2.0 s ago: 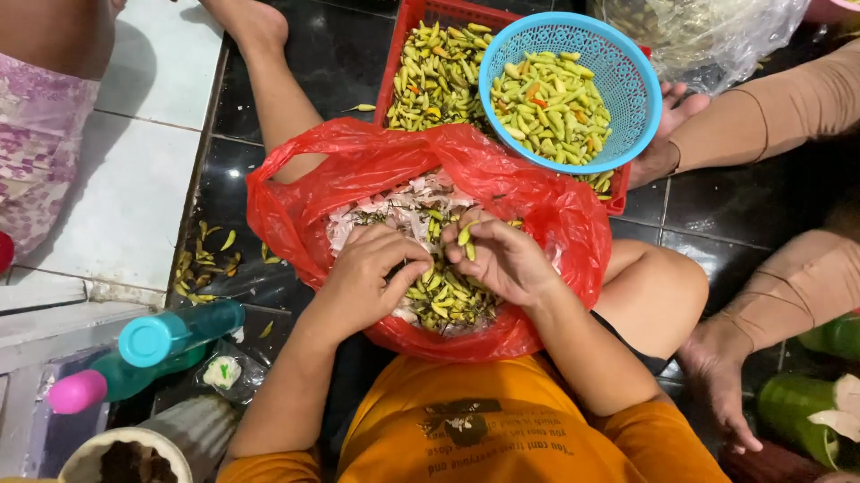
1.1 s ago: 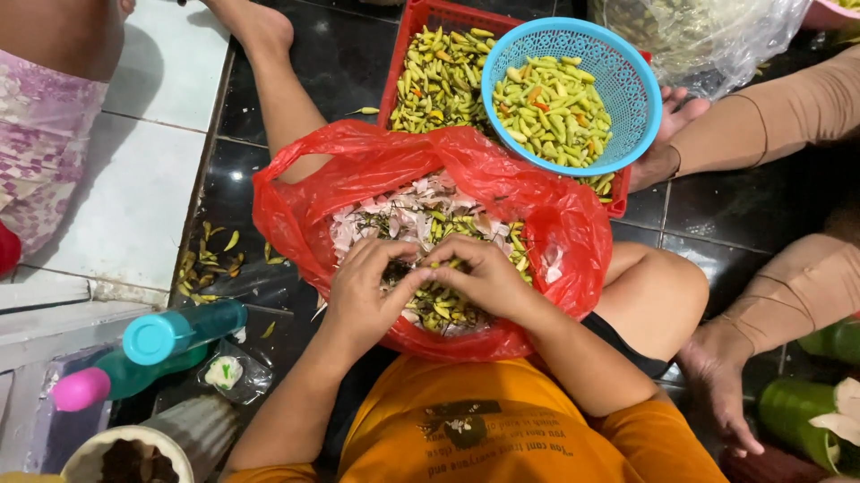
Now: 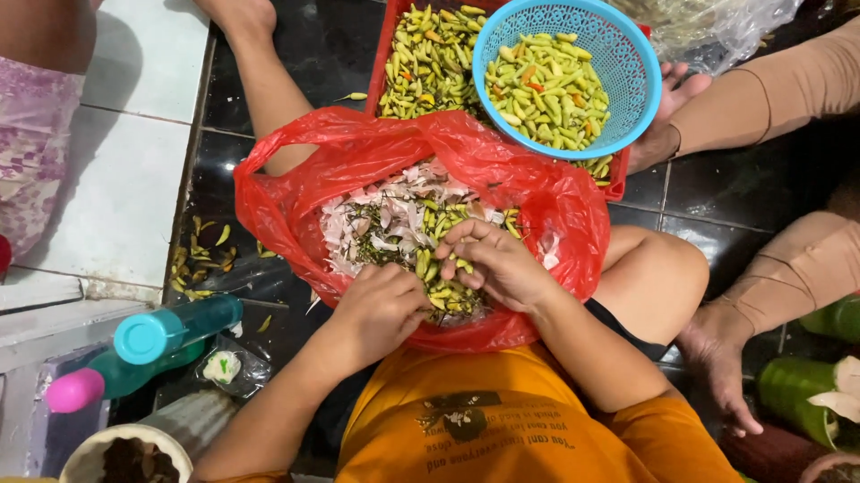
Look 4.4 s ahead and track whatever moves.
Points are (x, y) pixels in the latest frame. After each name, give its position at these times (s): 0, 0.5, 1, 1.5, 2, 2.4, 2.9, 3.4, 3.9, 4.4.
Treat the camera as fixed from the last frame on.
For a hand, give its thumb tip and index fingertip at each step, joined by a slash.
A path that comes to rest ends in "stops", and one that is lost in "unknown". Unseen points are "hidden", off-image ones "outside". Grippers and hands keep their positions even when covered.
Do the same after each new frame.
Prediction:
handful of green chilies: (461, 263) (474, 254) (469, 257) (447, 258) (458, 232) (475, 228) (442, 235) (434, 242) (465, 231) (451, 231)
left hand: (425, 315)/(420, 306) (401, 312)/(405, 305) (410, 281)/(399, 266) (422, 278)/(411, 270) (402, 255)/(395, 244) (399, 243)/(398, 237) (403, 252)/(404, 240) (407, 257)/(414, 259) (410, 247)/(400, 242) (413, 235)/(404, 219)
right hand: (458, 246)/(452, 238) (459, 262)/(453, 251) (452, 270)/(445, 255) (434, 262)/(424, 250) (466, 220)/(452, 215) (473, 225)/(465, 210) (425, 242)/(418, 229) (437, 217)/(425, 228) (460, 206)/(452, 209) (425, 245)/(421, 228)

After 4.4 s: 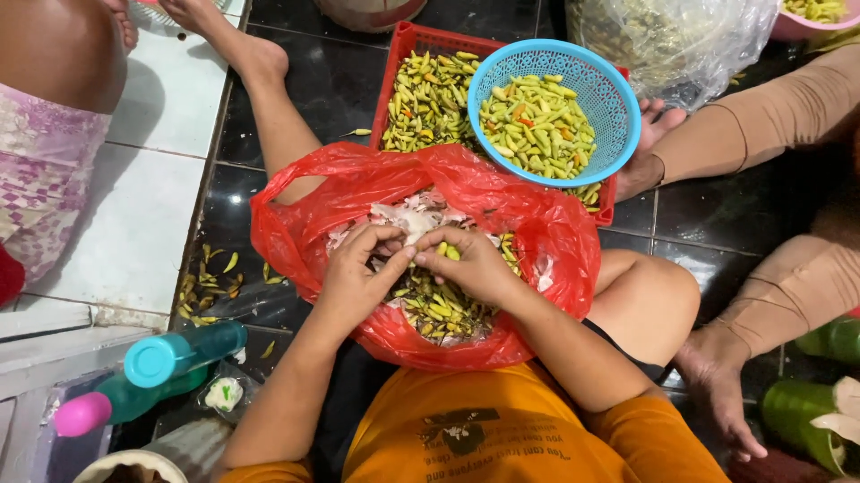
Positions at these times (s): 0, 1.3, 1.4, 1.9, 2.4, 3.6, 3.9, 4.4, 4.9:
handful of green chilies: (449, 251) (474, 242) (473, 243) (460, 261) (456, 260) (471, 265) (472, 263) (548, 174) hidden
left hand: (414, 254)/(405, 239) (413, 265)/(406, 261) (413, 268)/(404, 262) (408, 267)/(411, 256) (417, 265)/(422, 259) (433, 272)/(432, 272) (439, 272)/(435, 275) (383, 259)/(391, 250) (381, 257)/(360, 261)
right hand: (424, 264)/(421, 248) (470, 234)/(463, 223) (469, 234)/(462, 223) (438, 268)/(437, 255) (445, 260)/(443, 258) (459, 279)/(452, 274) (462, 279)/(454, 273) (524, 185)/(525, 166) (494, 198)/(484, 178)

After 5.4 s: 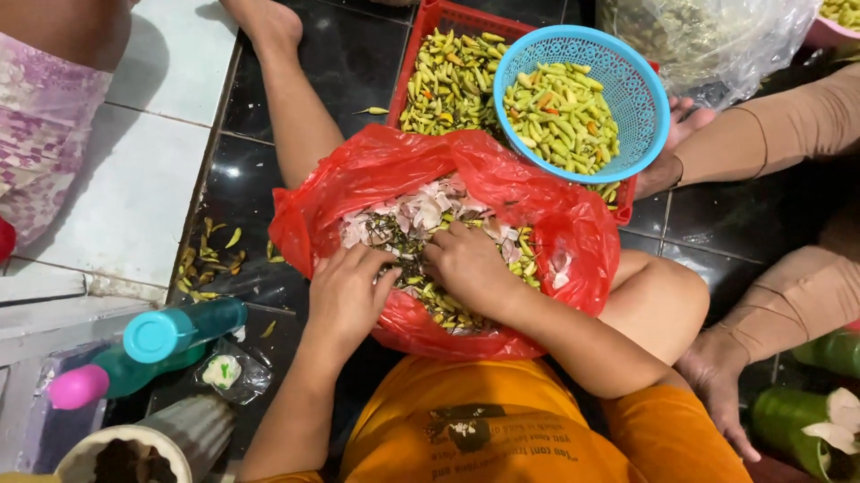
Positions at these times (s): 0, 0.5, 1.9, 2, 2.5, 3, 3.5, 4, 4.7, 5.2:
handful of green chilies: hidden (456, 261) hidden hidden (456, 284) (509, 258) (463, 277) (462, 275) (472, 274) (467, 279)
left hand: (397, 276)/(393, 262) (449, 279)/(448, 272) (411, 271)/(417, 254) (424, 283)/(426, 266) (438, 288)/(440, 289) (435, 270)/(425, 253) (442, 270)/(436, 274) (437, 270)/(438, 275) (435, 274)/(442, 277) (448, 280)/(451, 275)
right hand: (429, 268)/(437, 258) (466, 263)/(459, 252) (426, 287)/(427, 276) (436, 285)/(430, 275) (457, 288)/(445, 282) (511, 241)/(499, 237) (441, 292)/(447, 263) (459, 283)/(459, 270) (448, 290)/(452, 273) (460, 283)/(462, 275)

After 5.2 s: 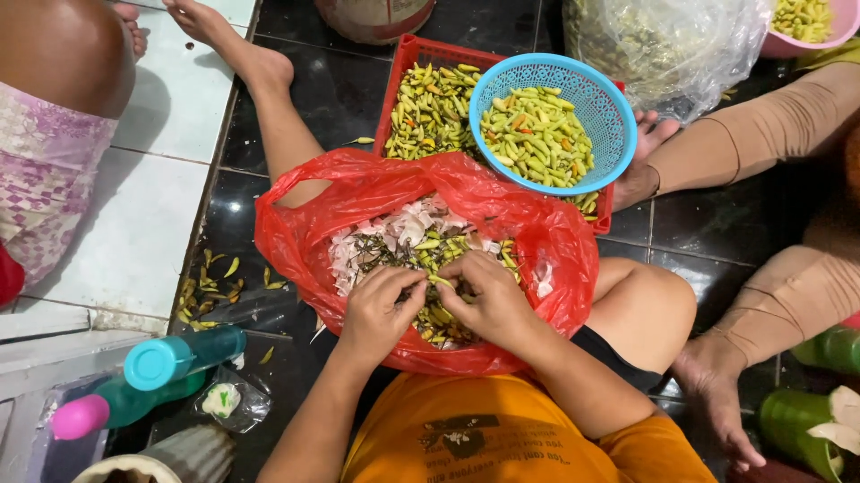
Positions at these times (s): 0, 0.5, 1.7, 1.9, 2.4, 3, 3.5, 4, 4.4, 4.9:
handful of green chilies: (445, 282) (455, 283) hidden hidden (455, 275) (466, 269) (457, 264) (448, 258) (440, 254) (449, 284)
left hand: (425, 283)/(427, 278) (421, 297)/(426, 293) (397, 280)/(394, 274) (386, 265)/(390, 274) (431, 290)/(433, 290) (423, 292)/(426, 292) (398, 271)/(389, 267) (384, 276)/(397, 274) (434, 279)/(437, 270) (442, 291)/(442, 300)
right hand: (438, 286)/(439, 278) (441, 295)/(437, 285) (428, 255)/(428, 240) (429, 258)/(434, 246) (441, 287)/(441, 273) (466, 251)/(463, 255) (460, 240)/(454, 224) (447, 236)/(448, 238) (440, 258)/(429, 250) (448, 267)/(444, 276)

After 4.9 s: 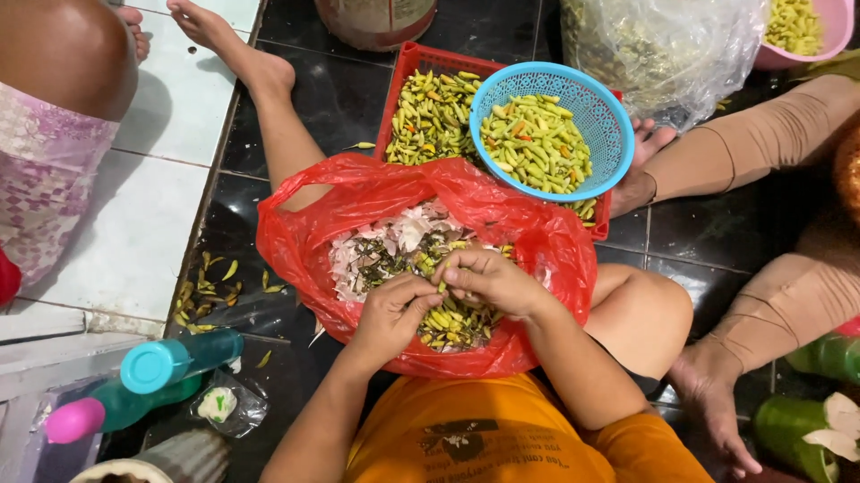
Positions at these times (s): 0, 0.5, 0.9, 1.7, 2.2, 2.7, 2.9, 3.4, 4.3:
handful of green chilies: (446, 287) (448, 274) (443, 284) (487, 250) hidden hidden hidden (460, 245) (442, 259)
left hand: (439, 295)/(439, 303) (425, 293)/(430, 287) (423, 295)/(428, 286) (392, 285)/(397, 271) (393, 276)/(395, 267) (428, 273)/(424, 265) (424, 283)/(418, 268) (407, 274)/(414, 256) (163, 273)/(151, 272)
right hand: (445, 270)/(441, 280) (444, 282)/(431, 271) (446, 286)/(431, 281) (490, 243)/(483, 231) (429, 262)/(432, 258) (444, 254)/(449, 248) (453, 252)/(458, 244) (448, 256)/(441, 237) (429, 270)/(427, 262)

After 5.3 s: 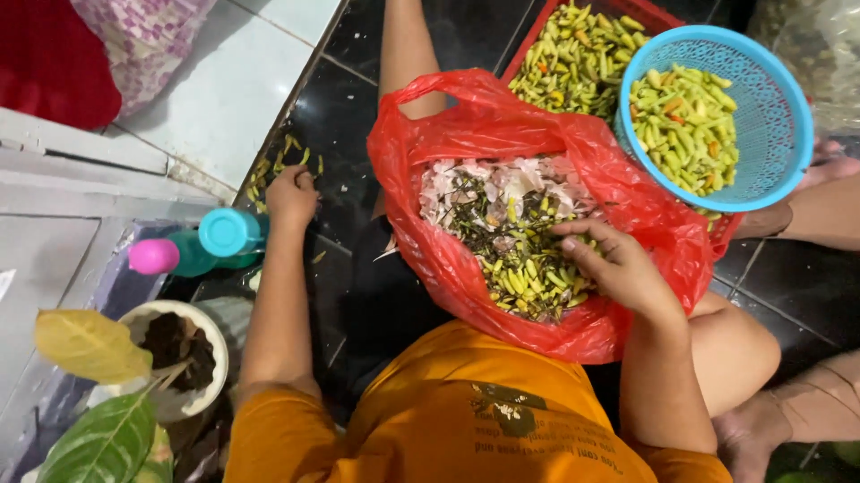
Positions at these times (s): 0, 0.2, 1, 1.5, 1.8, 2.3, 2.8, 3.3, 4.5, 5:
handful of green chilies: (586, 244) (580, 241) (572, 253) (617, 222) (612, 226) (602, 232) (579, 231) (600, 228) (570, 225) (598, 225)
pile of wilted chili scraps: (279, 169) (279, 169) (278, 187) (277, 195) stops
left hand: (304, 177)/(304, 172) (334, 242)/(333, 247) (367, 181)/(354, 153) (288, 148)/(239, 133) (501, 237)/(511, 228) (504, 223)/(497, 217) (548, 230)/(552, 226) (518, 222)/(533, 196) (557, 233)/(562, 235) (504, 223)/(513, 210)
right hand: (569, 245)/(557, 228) (564, 245)/(554, 229) (553, 259)/(540, 243) (605, 218)/(600, 205) (620, 214)/(602, 212) (579, 238)/(573, 225) (563, 231)/(560, 215) (604, 215)/(601, 202) (564, 216)/(555, 209) (611, 198)/(600, 198)

